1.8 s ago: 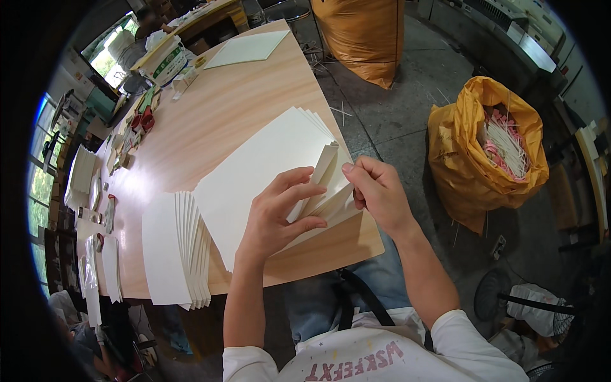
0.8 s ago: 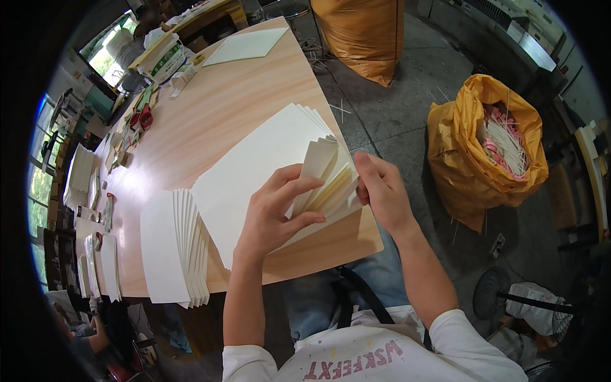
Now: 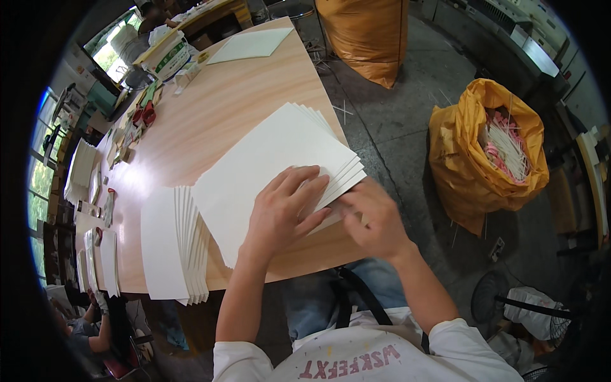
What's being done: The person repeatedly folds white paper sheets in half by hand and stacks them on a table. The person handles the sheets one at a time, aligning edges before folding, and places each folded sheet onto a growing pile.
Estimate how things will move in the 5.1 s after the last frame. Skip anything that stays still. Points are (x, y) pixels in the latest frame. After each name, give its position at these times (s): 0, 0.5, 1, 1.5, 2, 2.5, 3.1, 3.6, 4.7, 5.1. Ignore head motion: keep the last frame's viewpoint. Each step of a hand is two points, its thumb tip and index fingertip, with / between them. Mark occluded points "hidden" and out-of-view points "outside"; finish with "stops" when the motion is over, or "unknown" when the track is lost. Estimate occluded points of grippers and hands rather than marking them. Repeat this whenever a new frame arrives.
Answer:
left hand: (323, 209)/(325, 176) (315, 200)/(329, 178) (331, 218)/(330, 178) (311, 194)/(325, 167) (330, 218)/(325, 181) (327, 214)/(328, 182) (326, 206)/(328, 168) (318, 198)/(325, 184) (320, 200)/(324, 177) (331, 214)/(325, 182)
right hand: (345, 207)/(347, 200) (342, 168)/(358, 188) (347, 163)/(358, 189) (338, 168)/(351, 189) (350, 164)/(358, 189) (341, 219)/(331, 205) (362, 193)/(378, 196) (342, 171)/(358, 191) (346, 163)/(357, 189) (350, 163)/(359, 190)

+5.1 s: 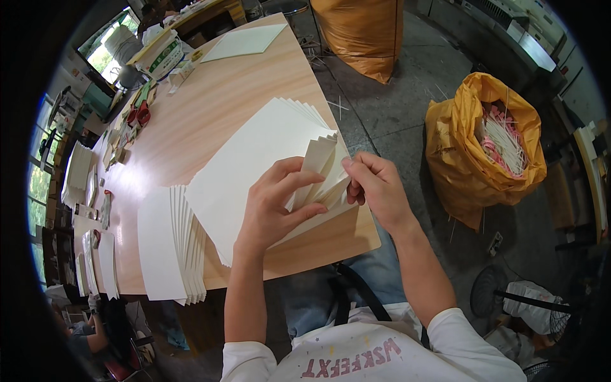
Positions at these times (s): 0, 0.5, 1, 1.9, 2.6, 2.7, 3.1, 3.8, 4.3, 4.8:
left hand: (326, 210)/(320, 177) (324, 212)/(329, 169) (323, 199)/(324, 169) (331, 213)/(325, 176) (316, 189)/(324, 163) (316, 190)/(324, 167) (332, 215)/(324, 177) (319, 207)/(325, 172) (323, 200)/(327, 167) (313, 190)/(331, 167)
right hand: (345, 158)/(355, 185) (338, 213)/(329, 204) (347, 194)/(352, 189) (343, 160)/(354, 184) (338, 163)/(349, 188) (337, 164)/(348, 186) (344, 159)/(353, 186) (343, 207)/(332, 199) (352, 191)/(352, 186) (334, 175)/(352, 187)

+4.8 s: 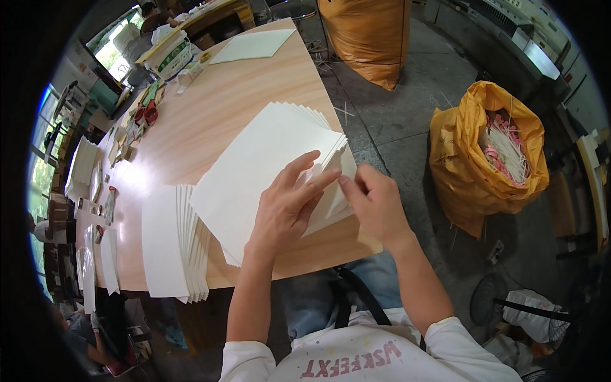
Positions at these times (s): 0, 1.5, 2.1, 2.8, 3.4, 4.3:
left hand: (318, 194)/(336, 172) (332, 209)/(330, 183) (334, 217)/(329, 182) (326, 215)/(332, 181) (325, 202)/(331, 172) (321, 195)/(329, 184)
right hand: (339, 180)/(356, 192) (347, 168)/(352, 192) (368, 174)/(370, 185) (349, 216)/(333, 206) (359, 196)/(366, 193) (343, 176)/(353, 193)

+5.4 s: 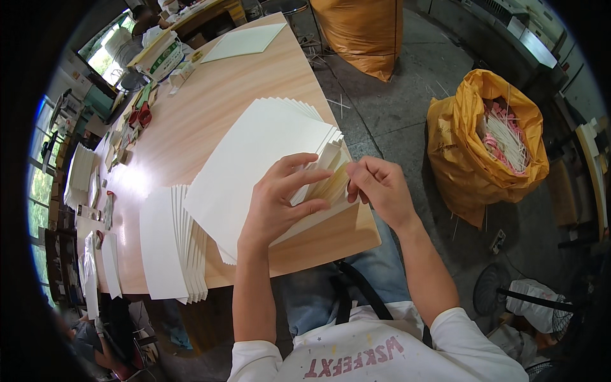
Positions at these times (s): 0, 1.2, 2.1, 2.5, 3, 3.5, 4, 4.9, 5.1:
fanned bunch of white paper sheets: (260, 170) (261, 170) (278, 191) (274, 191) (170, 240) (167, 244) stops
left hand: (326, 202)/(328, 172) (330, 209)/(329, 169) (267, 281)/(243, 268) (265, 252)/(271, 238) (183, 300)/(183, 285) (169, 283)/(178, 274) (172, 303)/(196, 305) (219, 243)/(210, 223) (221, 229)/(207, 207)
right hand: (346, 166)/(350, 190) (337, 220)/(324, 202) (329, 219)/(328, 203) (328, 218)/(329, 197) (333, 210)/(330, 183) (334, 210)/(330, 184) (339, 213)/(334, 183) (351, 180)/(342, 160) (350, 179)/(342, 160)

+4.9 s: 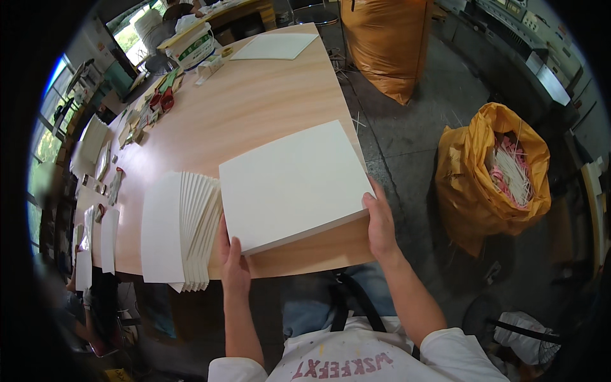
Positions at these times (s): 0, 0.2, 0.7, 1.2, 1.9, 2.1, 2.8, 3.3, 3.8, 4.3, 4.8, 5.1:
left hand: (230, 236)/(222, 215) (237, 222)/(226, 199) (310, 203)/(316, 192) (317, 207)/(320, 190) (321, 214)/(316, 179) (319, 213)/(320, 183) (327, 222)/(324, 192) (325, 215)/(324, 194) (321, 211)/(329, 172) (329, 221)/(328, 192) (328, 225)/(327, 190) (315, 199)/(325, 179)
right hand: (367, 194)/(360, 174) (366, 193)/(359, 175) (368, 202)/(387, 209) (348, 171)/(363, 191) (352, 166)/(362, 190) (354, 165)/(362, 190) (336, 227)/(332, 214) (338, 227)/(331, 210) (362, 193)/(382, 203) (358, 168)/(367, 194) (358, 162)/(361, 192) (349, 169)/(360, 193)

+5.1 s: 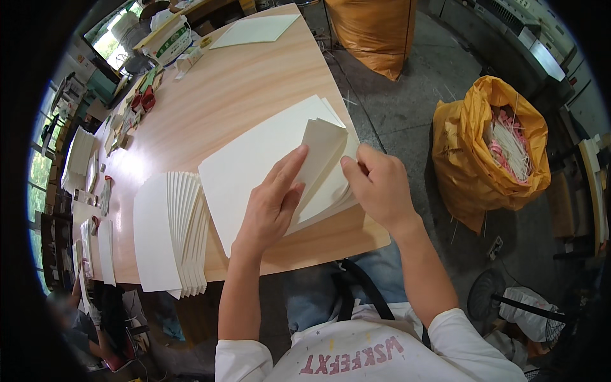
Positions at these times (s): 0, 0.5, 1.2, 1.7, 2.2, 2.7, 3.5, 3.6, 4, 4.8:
left hand: (308, 188)/(316, 165) (323, 213)/(319, 177) (326, 210)/(328, 176) (325, 198)/(329, 166) (312, 195)/(325, 176) (328, 216)/(326, 177) (325, 212)/(320, 176) (325, 212)/(319, 175) (325, 212)/(323, 174) (321, 194)/(322, 168)
right hand: (343, 153)/(357, 177) (352, 146)/(362, 178) (338, 214)/(330, 196) (370, 183)/(383, 189) (348, 158)/(364, 179) (355, 148)/(360, 177) (352, 147)/(362, 177) (353, 148)/(364, 178) (334, 216)/(328, 199) (359, 178)/(379, 187)

